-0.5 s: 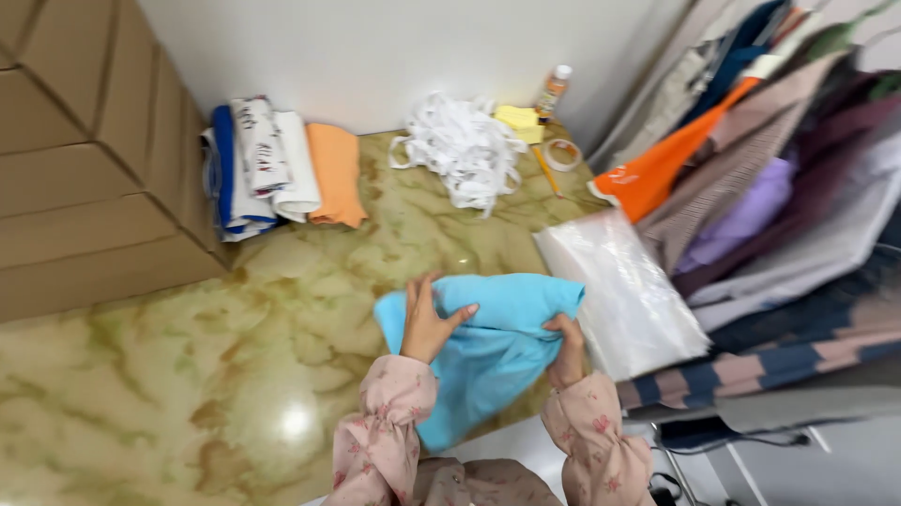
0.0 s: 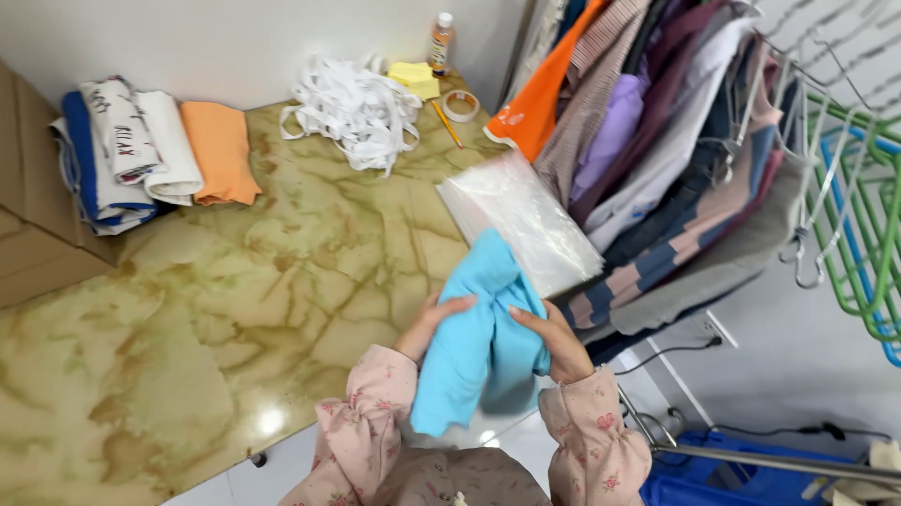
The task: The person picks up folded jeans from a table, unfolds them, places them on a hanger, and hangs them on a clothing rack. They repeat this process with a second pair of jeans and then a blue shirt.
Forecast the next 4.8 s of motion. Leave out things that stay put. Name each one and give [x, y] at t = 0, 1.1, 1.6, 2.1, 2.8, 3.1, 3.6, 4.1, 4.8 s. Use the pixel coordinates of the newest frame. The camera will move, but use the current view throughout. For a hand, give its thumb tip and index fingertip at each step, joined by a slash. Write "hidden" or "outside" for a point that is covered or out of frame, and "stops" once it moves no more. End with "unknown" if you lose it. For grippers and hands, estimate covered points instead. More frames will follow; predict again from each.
light blue polo shirt: [481, 335] [549, 367] [591, 367] [561, 411] [577, 422] [607, 395] [615, 389] [564, 400] [578, 382]
left hand: [489, 300]/[476, 283] [560, 331]/[521, 306] [559, 328]/[563, 311] [587, 361]/[608, 364] [627, 373]/[604, 350] [614, 353]/[608, 339] [603, 300]/[597, 296] [624, 328]/[613, 317] [616, 320]/[604, 316]
right hand: [495, 304]/[511, 295] [579, 340]/[561, 336] [617, 348]/[618, 329] [575, 379]/[583, 348] [596, 394]/[597, 383] [632, 383]/[625, 350] [754, 354]/[738, 360] [818, 240]/[845, 225] [839, 240]/[900, 213]

